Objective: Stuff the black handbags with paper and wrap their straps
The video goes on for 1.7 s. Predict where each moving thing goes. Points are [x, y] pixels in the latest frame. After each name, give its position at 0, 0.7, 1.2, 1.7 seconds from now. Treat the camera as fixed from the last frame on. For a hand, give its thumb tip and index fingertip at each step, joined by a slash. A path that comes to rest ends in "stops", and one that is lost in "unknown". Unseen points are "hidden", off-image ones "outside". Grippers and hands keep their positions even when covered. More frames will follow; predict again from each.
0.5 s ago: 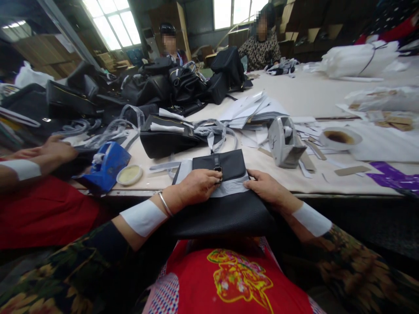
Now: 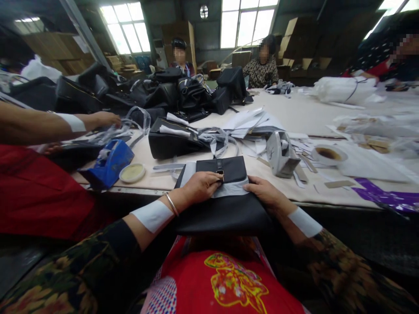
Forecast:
black handbag with buckle flap: [219, 197] [218, 200] [216, 201] [210, 200]
left hand: [220, 184]/[225, 184] [215, 192]/[217, 177] [176, 179]/[170, 172] [181, 187]/[184, 190]
right hand: [243, 189]/[237, 181] [235, 173]/[236, 180] [235, 173]/[236, 183] [231, 176]/[231, 177]

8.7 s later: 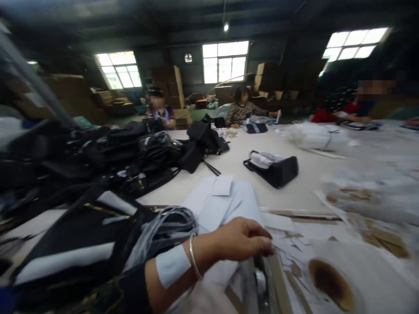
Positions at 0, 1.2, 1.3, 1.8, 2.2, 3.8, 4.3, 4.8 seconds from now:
black handbag with gold zipper: [79, 253] [76, 289] [82, 282] [89, 281] [81, 284] outside outside outside
left hand: [272, 249]/[277, 251] outside/[13, 275] [11, 282]/[34, 268] [31, 267]/[51, 261] [30, 273]/[49, 266] unknown

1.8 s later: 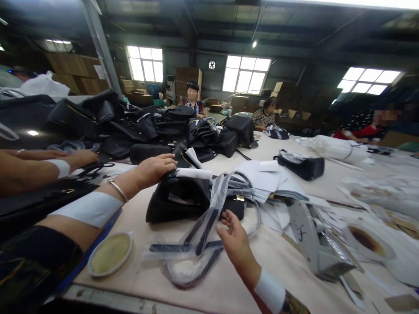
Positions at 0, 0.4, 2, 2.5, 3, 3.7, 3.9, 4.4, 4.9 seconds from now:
black handbag with gold zipper: [187, 199] [186, 197] outside [269, 288] outside outside outside outside outside
right hand: [218, 223]/[222, 210] [210, 215]/[212, 212] outside outside/[308, 309] outside/[315, 313] unknown

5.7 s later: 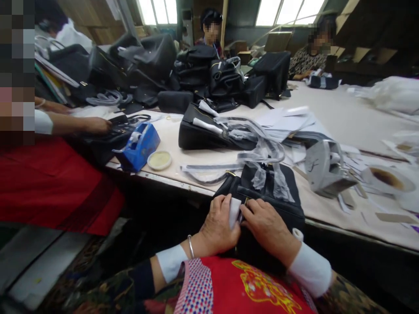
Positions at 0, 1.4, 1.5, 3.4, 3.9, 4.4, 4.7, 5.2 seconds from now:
black handbag with gold zipper: [262, 214] [262, 219] [262, 218] hidden hidden hidden [262, 219] [260, 224]
white foam sheet: outside outside outside outside outside outside [316, 157] [281, 161]
right hand: [246, 219]/[242, 212] [247, 220]/[244, 217] [246, 216]/[244, 215] [371, 236]/[369, 229] outside outside [343, 201]/[335, 184] [292, 193]/[285, 179]

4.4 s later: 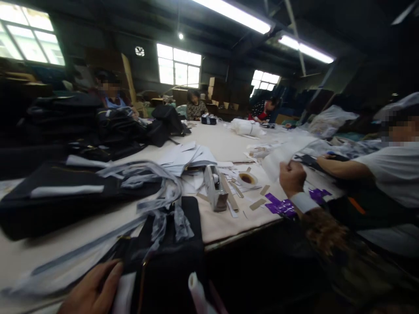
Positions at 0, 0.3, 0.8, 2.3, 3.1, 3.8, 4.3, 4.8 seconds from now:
black handbag with gold zipper: hidden [159, 296] outside outside outside outside outside [160, 296]
white foam sheet: [285, 157] [177, 201] [150, 217] [152, 253] [163, 251] [174, 249] [176, 261] [160, 311]
right hand: [283, 165]/[282, 168] [205, 233]/[193, 222] [167, 250]/[162, 234] [196, 282]/[194, 267] [231, 291]/[218, 280] [202, 283]/[208, 272] [205, 302]/[205, 297] unknown

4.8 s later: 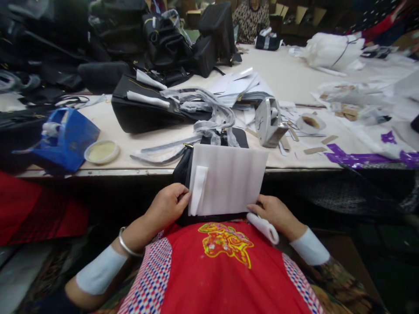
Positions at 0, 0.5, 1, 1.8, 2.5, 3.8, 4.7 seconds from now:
black handbag with gold zipper: [219, 179] [218, 180] [206, 188] [201, 188] [196, 185] [199, 175] [195, 173]
white foam sheet: [227, 181] [224, 179] [205, 175] [206, 179] [199, 176] [205, 172] [197, 176]
left hand: [190, 194]/[188, 201] [192, 194]/[188, 188] [179, 193]/[177, 193] [177, 202]/[174, 200] [187, 164]/[186, 148] [221, 195]/[235, 179] [195, 115]/[196, 115]

